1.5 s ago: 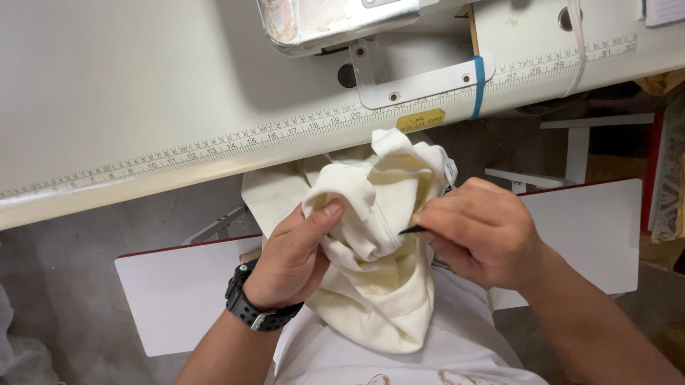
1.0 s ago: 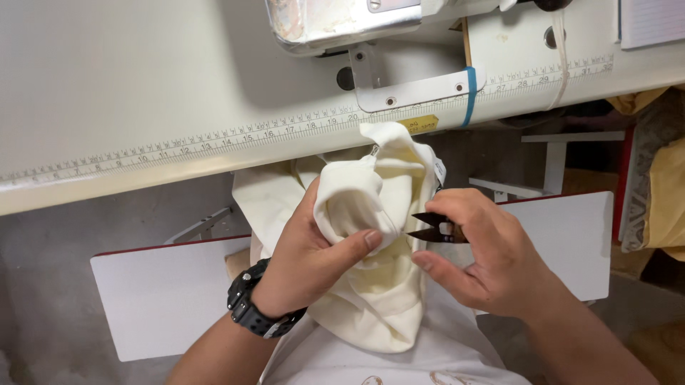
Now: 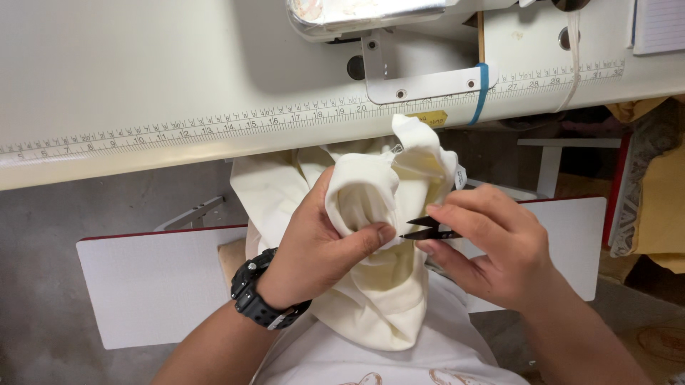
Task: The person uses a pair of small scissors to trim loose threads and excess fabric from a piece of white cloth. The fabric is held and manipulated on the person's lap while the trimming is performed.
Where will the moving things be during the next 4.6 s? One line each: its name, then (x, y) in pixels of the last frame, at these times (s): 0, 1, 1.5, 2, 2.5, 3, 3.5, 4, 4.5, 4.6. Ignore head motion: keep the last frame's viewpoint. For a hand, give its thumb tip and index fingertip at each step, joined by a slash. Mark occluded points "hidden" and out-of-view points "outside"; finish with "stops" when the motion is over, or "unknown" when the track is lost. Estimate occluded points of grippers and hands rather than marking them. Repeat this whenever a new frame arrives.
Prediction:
small black thread scissors: (437, 229) (496, 223) (489, 226) outside (478, 214) (446, 227) (438, 229) stops
left hand: (388, 228)/(373, 177) (385, 208)/(367, 187) (382, 203)/(376, 172) (346, 173)/(345, 209) (346, 161)/(387, 154) (340, 153)/(385, 159) (340, 155)/(388, 157) (338, 152)/(384, 148) stops
right hand: (424, 246)/(432, 214) (462, 227)/(448, 217) (444, 208)/(465, 211) (652, 72)/(663, 107) (453, 245)/(459, 191) (433, 240)/(442, 204) (426, 238)/(438, 206) stops

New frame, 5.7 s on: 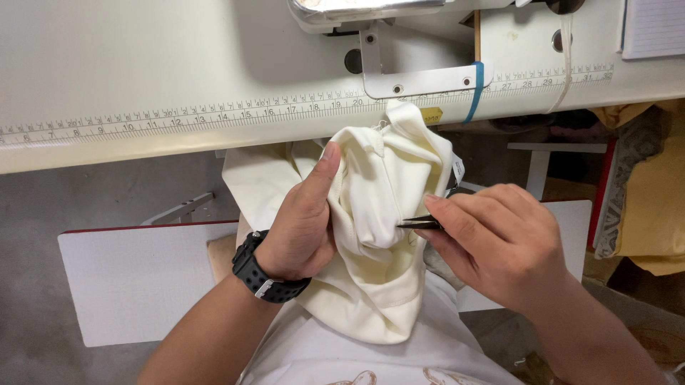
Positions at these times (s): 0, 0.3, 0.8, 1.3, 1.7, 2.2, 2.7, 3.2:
small black thread scissors: (430, 222) (432, 216) (425, 219) (431, 224) (443, 214) (440, 214) (437, 217) (518, 190)
left hand: (336, 146)/(382, 142) (338, 148)/(381, 148) (345, 151)/(382, 151) (373, 181)/(381, 158) (373, 181)/(381, 158) (376, 184)/(381, 161) (379, 186)/(386, 159) (380, 187)/(387, 164)
right hand: (420, 230)/(430, 203) (418, 231)/(421, 201) (416, 230)/(419, 209) (416, 235)/(412, 222) (425, 228)/(435, 200) (427, 222)/(437, 202) (420, 229)/(430, 203) (492, 215)/(456, 171)

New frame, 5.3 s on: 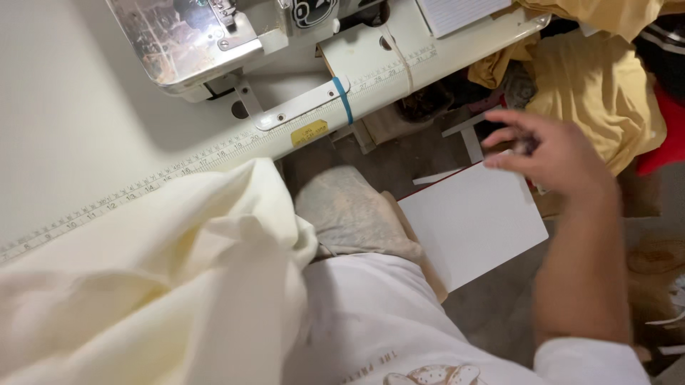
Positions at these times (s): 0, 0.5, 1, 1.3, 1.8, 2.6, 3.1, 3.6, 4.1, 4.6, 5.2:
cream-white cloth garment: hidden (283, 240) (272, 228) (272, 228) (279, 237) (259, 230) (260, 236) (222, 249) (253, 260) outside (200, 204)
small black thread scissors: (524, 144) (450, 151) (439, 155) (497, 168) (416, 214) (358, 162) (381, 159) (384, 187) (343, 148) hidden (284, 47)
right hand: (480, 166)/(482, 123) (447, 172)/(445, 140) (433, 167)/(432, 132) (492, 181)/(493, 155) (393, 231)/(391, 222) (332, 180)/(327, 183) (348, 166)/(351, 168) (348, 225)/(338, 178) (305, 194)/(278, 168) unknown

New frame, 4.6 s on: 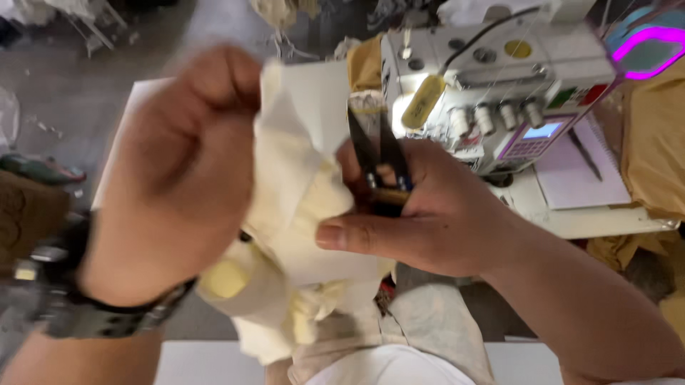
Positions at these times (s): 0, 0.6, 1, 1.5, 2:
cream-white cloth garment: (300, 225) (369, 249) (373, 256) (359, 259) (352, 264)
small black thread scissors: (386, 176) (457, 188) (443, 197) (434, 235) (417, 253)
left hand: (245, 149)/(283, 152) (394, 129)/(372, 150) (408, 204)/(394, 185) (350, 212)/(352, 217) (334, 228)/(337, 232)
right hand: (324, 238)/(368, 210) (403, 216)/(416, 203) (398, 223)/(417, 210) (411, 247)/(412, 245) (398, 250)/(394, 255)

